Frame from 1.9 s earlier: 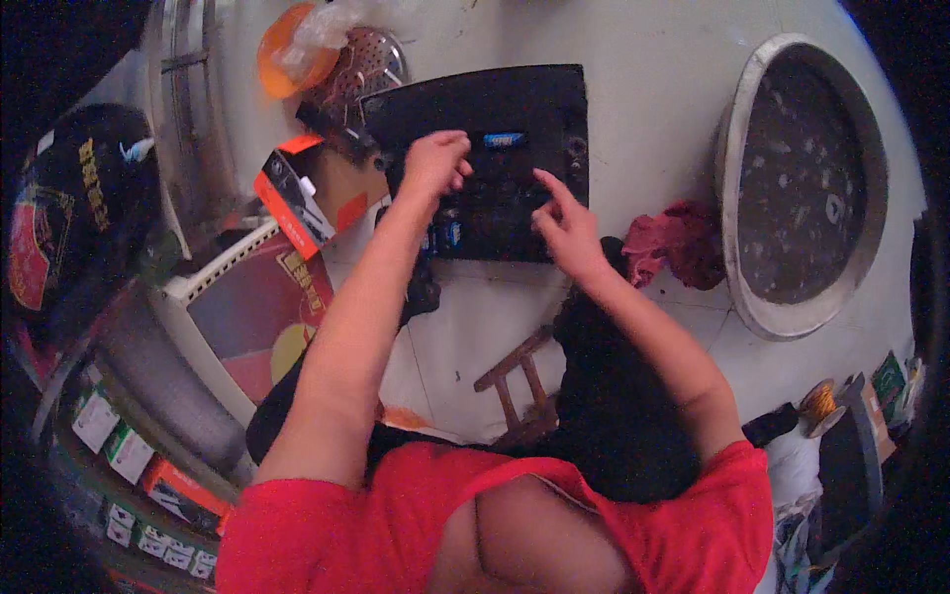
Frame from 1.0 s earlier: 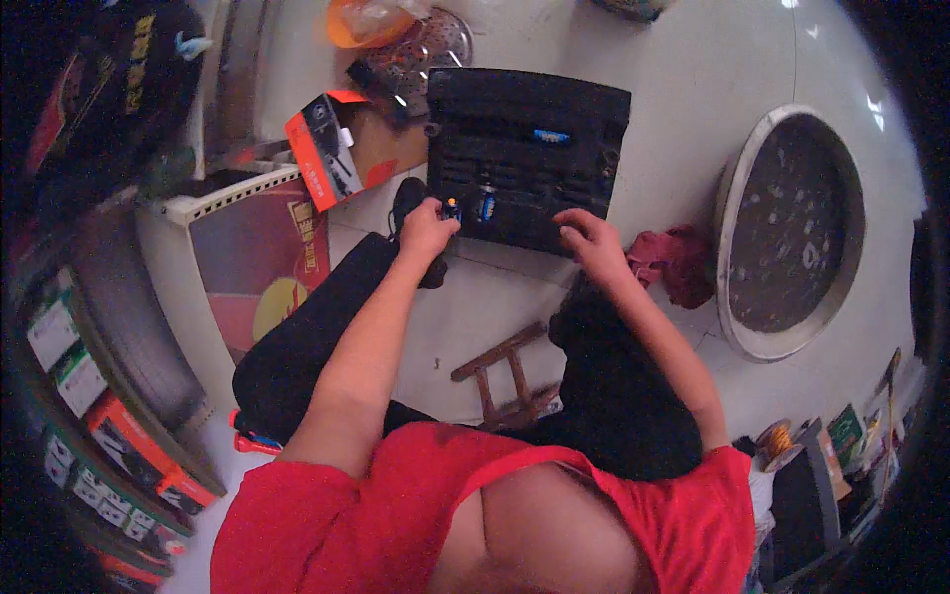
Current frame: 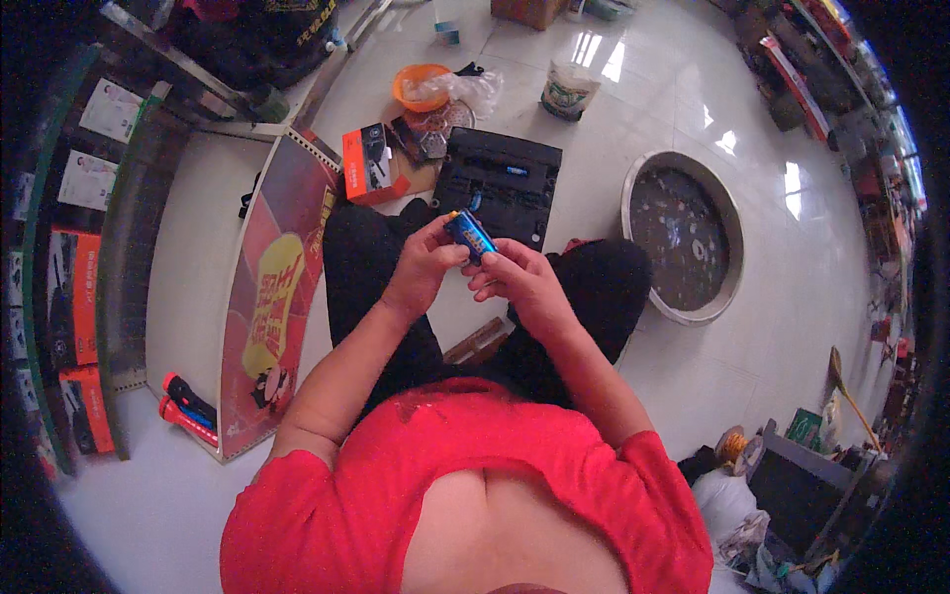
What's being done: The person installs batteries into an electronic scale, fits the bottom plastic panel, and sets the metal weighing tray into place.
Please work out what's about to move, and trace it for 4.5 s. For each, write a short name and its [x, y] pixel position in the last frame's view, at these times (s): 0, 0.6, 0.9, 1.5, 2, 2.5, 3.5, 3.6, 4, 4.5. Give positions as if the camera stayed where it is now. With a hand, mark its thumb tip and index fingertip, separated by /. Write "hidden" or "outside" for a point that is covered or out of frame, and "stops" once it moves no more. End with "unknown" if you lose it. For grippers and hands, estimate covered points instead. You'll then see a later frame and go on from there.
blue D-cell battery: [471, 236] [470, 304] [465, 324] [454, 348] [437, 359] [448, 347] [451, 259] [468, 236] [533, 149] [539, 176]
small yellow battery cap: [453, 215] [471, 291] [455, 306] hidden hidden [424, 332] hidden hidden hidden hidden
left hand: [465, 250]/[472, 225] [451, 313]/[458, 285] [442, 310]/[450, 292] [433, 339]/[442, 323] [415, 338]/[430, 333] [417, 332]/[436, 317] [463, 292]/[456, 267] [482, 275]/[476, 246] [475, 197]/[456, 188] [477, 223]/[463, 210]
right hand: [489, 253]/[477, 249] [495, 302]/[480, 283] [481, 322]/[482, 295] [465, 346]/[476, 330] [451, 362]/[459, 350] [483, 328]/[456, 335] [471, 263]/[471, 247] [478, 249]/[478, 234] [545, 158]/[539, 160] [546, 190]/[537, 193]

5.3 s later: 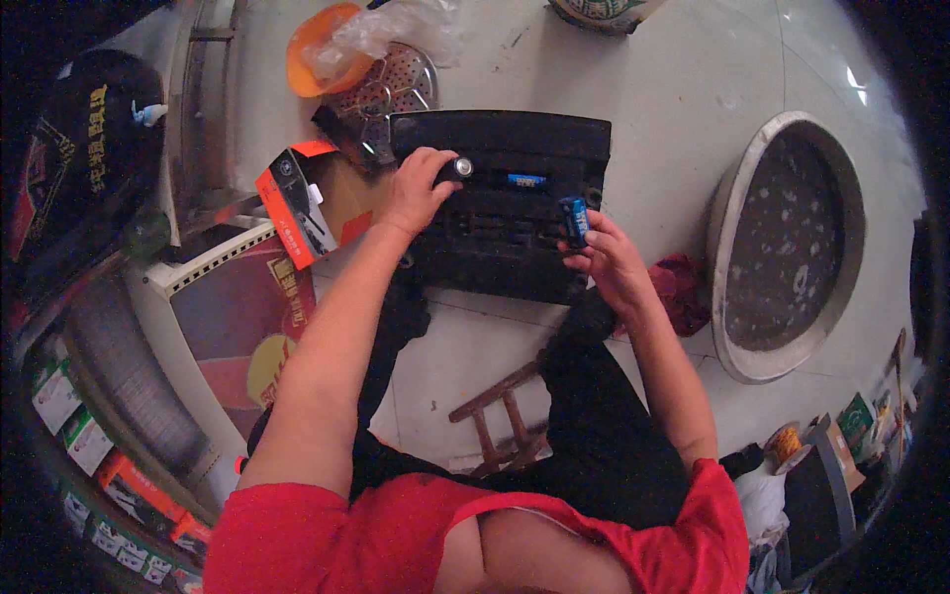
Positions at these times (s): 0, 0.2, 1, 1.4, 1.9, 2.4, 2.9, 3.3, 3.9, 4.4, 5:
blue D-cell battery: [574, 221] [561, 208] [528, 163] [563, 177] [570, 189] [571, 195] [497, 183] [497, 180] [490, 180] [497, 180] [541, 222]
left hand: [454, 184]/[453, 155] [446, 179]/[445, 150] [437, 183]/[438, 153] [457, 188]/[471, 164] [474, 187]/[471, 165] [471, 175]/[446, 117] [467, 183]/[432, 129] [468, 181]/[434, 128] unknown
right hand: [587, 233]/[574, 215] [572, 221]/[564, 199] [530, 187]/[530, 141] [561, 201]/[565, 156] [569, 213]/[573, 169] [569, 220]/[573, 177] [517, 200]/[501, 171] [517, 190]/[508, 173] [506, 191]/[499, 172] [511, 191]/[518, 174] [550, 239]/[560, 218]

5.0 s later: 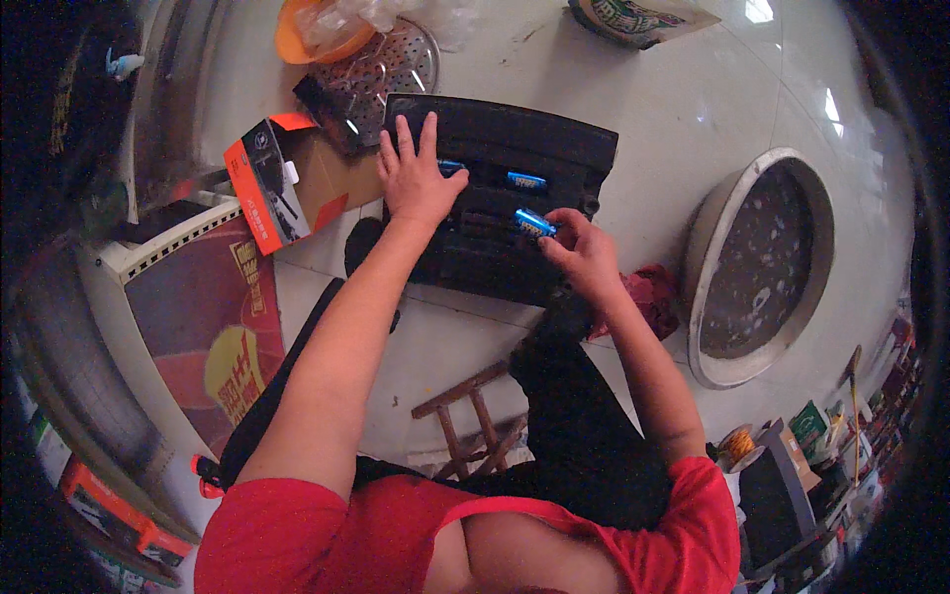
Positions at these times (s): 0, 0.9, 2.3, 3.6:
blue D-cell battery: [534, 224] [524, 227] [387, 222] [529, 186]
blue D-cell battery: [525, 181] [525, 181] [483, 173] hidden
left hand: [460, 171]/[431, 113] [503, 238]/[524, 208] [394, 242]/[385, 208] [511, 193]/[538, 174]
right hand: [543, 242]/[553, 221] [534, 243]/[541, 216] [485, 230]/[506, 182] [565, 233]/[559, 214]

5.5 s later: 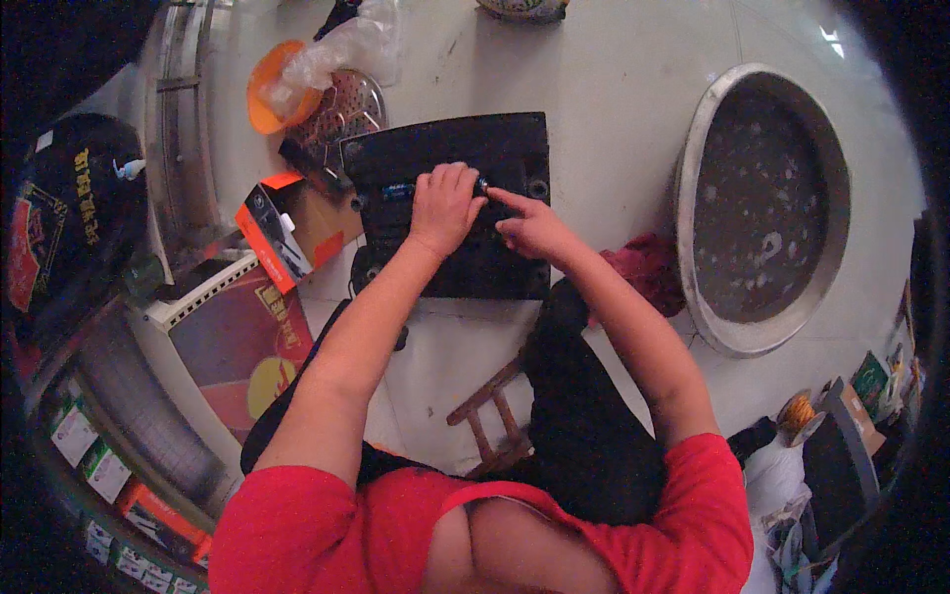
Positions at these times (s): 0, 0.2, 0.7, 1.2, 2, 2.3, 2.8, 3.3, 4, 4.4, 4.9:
blue D-cell battery: [478, 186] [479, 183] [433, 154] [470, 185] [473, 184] [474, 185] [476, 185] [472, 184] [481, 188] [462, 183] [461, 183]
left hand: [482, 199]/[476, 172] [479, 197]/[475, 169] [439, 146]/[434, 143] [477, 196]/[465, 173] [463, 195]/[462, 175] [468, 200]/[458, 174] [463, 195]/[454, 174] [436, 193]/[427, 182] [460, 188]/[443, 186] stops
right hand: [500, 229]/[490, 191] [502, 233]/[492, 190] [539, 212]/[533, 192] [533, 217]/[524, 203] [535, 218]/[526, 207] [538, 221]/[528, 209] [537, 222]/[529, 210] [491, 206]/[483, 182] [486, 200]/[480, 169] [473, 195]/[462, 167] [475, 194]/[458, 169]

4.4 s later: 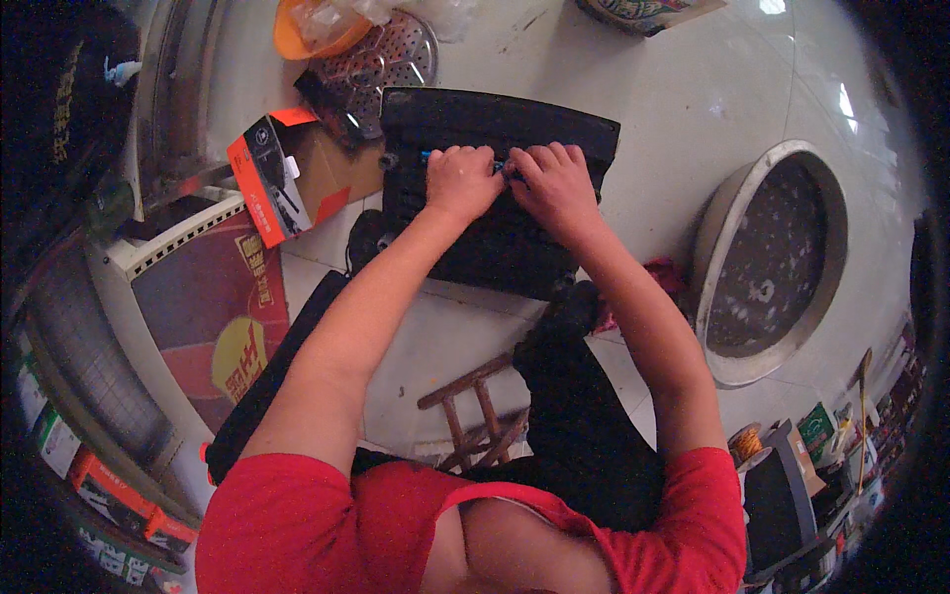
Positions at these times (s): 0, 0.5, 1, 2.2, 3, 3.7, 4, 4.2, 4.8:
blue D-cell battery: [512, 169] [510, 169] [583, 162] [572, 190] [569, 193] [575, 199] stops
left hand: [497, 171]/[484, 170] [496, 174]/[481, 169] [510, 170]/[488, 156] [470, 161]/[473, 135] [479, 176]/[506, 165] [490, 170]/[508, 167] [486, 173]/[499, 165] [494, 175]/[506, 168] [497, 176]/[506, 171]
right hand: [519, 185]/[517, 152] [521, 184]/[511, 153] [576, 175]/[590, 147] [570, 205]/[580, 174] [569, 207]/[578, 176] [574, 212]/[584, 181] stops

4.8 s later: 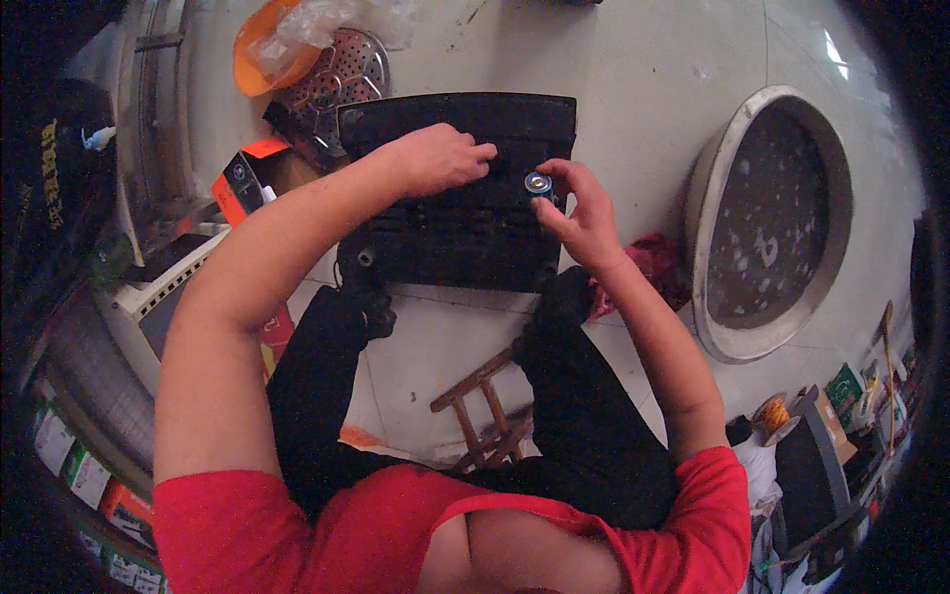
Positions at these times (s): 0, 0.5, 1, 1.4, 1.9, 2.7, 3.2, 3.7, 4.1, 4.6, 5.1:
blue D-cell battery: [539, 189] [549, 187] [541, 177] [453, 174] [464, 172] [480, 168] [487, 166] [495, 168] [497, 167] [492, 167] hidden
blue D-cell battery: hidden hidden [423, 139] [334, 227] [333, 236] [448, 172] [467, 165] [470, 165] [467, 166] [463, 167] [456, 165]
left hand: [459, 175]/[469, 168] [475, 184]/[472, 177] [398, 144]/[428, 98] [319, 234]/[313, 172] [327, 238]/[324, 177] [446, 183]/[472, 143] [472, 182]/[473, 156] [482, 184]/[478, 159] [481, 176]/[472, 149] [461, 188]/[448, 161] [408, 186]/[392, 170]
right hand: [540, 202]/[548, 168] [548, 200]/[556, 170] [538, 191]/[545, 159] [469, 186]/[451, 158] [500, 181]/[473, 158] [511, 189]/[488, 163] [509, 189]/[489, 163] [520, 200]/[496, 173] [519, 201]/[496, 175] [500, 188]/[492, 155] [471, 178]/[482, 151]

